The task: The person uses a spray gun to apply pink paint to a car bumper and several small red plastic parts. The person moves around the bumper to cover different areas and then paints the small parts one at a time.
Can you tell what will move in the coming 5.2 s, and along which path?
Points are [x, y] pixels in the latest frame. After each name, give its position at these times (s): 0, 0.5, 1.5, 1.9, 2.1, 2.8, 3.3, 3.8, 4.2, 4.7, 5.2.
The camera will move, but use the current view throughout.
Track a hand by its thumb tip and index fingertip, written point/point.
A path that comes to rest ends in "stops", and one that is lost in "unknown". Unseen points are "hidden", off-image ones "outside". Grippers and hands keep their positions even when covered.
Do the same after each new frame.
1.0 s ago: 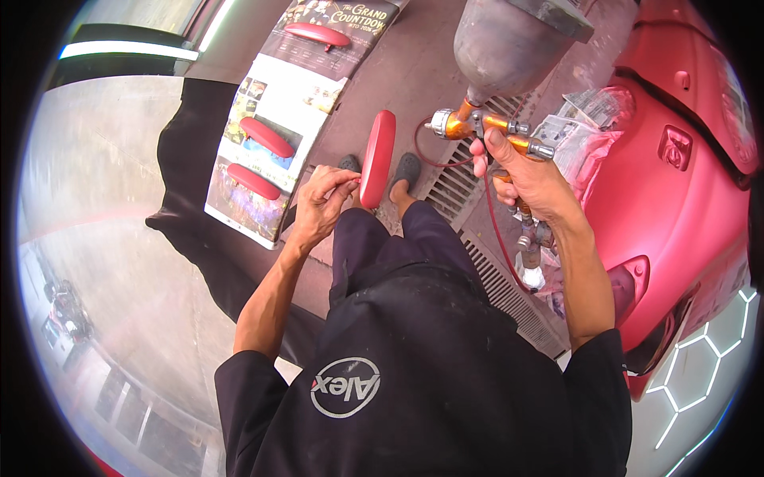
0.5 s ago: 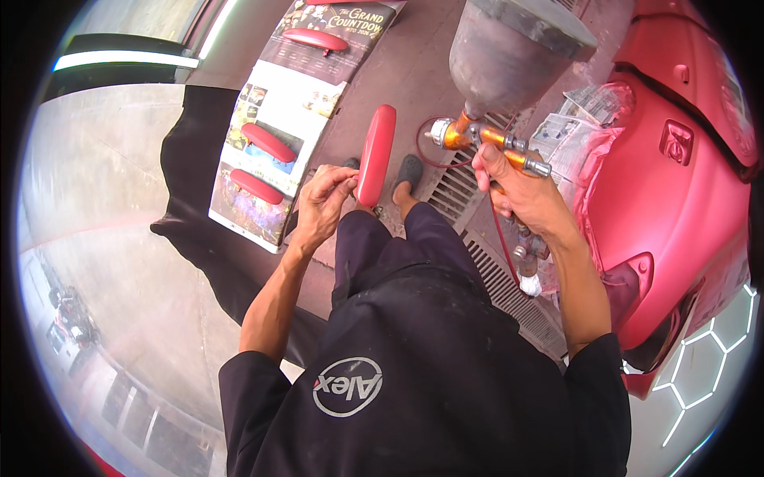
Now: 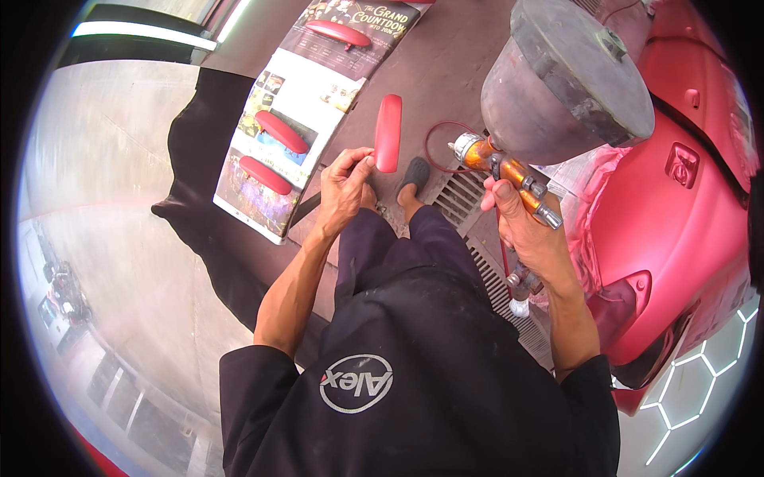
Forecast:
paint spray gun: [525, 137] [496, 154] [502, 138] [500, 134] [529, 122] [560, 142] [535, 130] [506, 112] [497, 112] stops
red plastic door handle: [388, 134] [378, 129] [398, 142] [398, 152] [371, 138] [312, 73] stops
left hand: [370, 160]/[373, 154] [384, 154]/[382, 147] [382, 166]/[384, 159] [385, 177]/[387, 170] [368, 164]/[368, 157] [328, 92]/[326, 88] [339, 128]/[328, 122] [271, 144]/[262, 138] [269, 122]/[275, 129] [271, 122]/[274, 126] [278, 124]/[285, 126]
right hand: [499, 181]/[487, 183] [474, 196]/[473, 191] [481, 176]/[474, 173] [489, 175]/[484, 186] [513, 152]/[501, 156] [538, 169]/[524, 171] [513, 153]/[503, 155] [490, 143]/[483, 146] [481, 141]/[475, 145] [469, 147]/[465, 149] [480, 139]/[472, 143]

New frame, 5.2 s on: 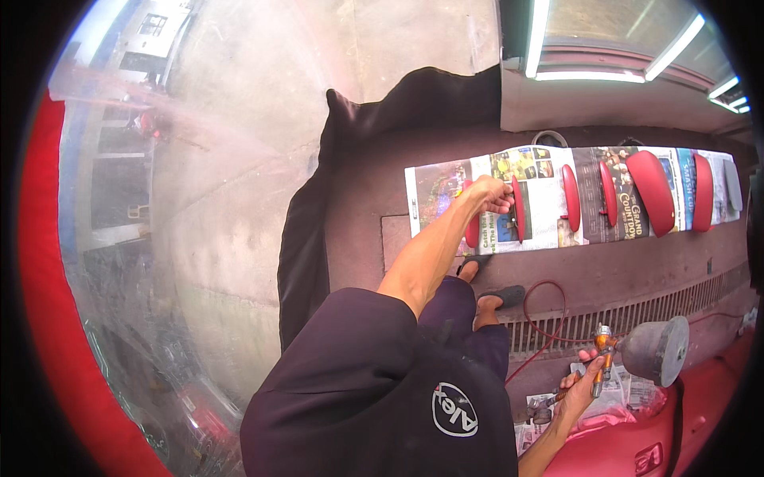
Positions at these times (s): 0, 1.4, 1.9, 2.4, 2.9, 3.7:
paint spray gun: [623, 351] [631, 368] [647, 356] [652, 347] [647, 351] [650, 375]
red plastic door handle: [518, 209] [580, 284] [586, 280] [590, 277] [590, 273] [602, 295]
left hand: [509, 188]/[510, 195] [569, 275]/[570, 277] [576, 271]/[580, 274] [579, 271]/[582, 271] [571, 271]/[572, 270] [576, 285]/[578, 286]
right hand: [604, 358]/[595, 351] [607, 369]/[599, 361] [622, 360]/[613, 356] [628, 352]/[618, 348] [620, 359]/[610, 354] [626, 381]/[610, 378]

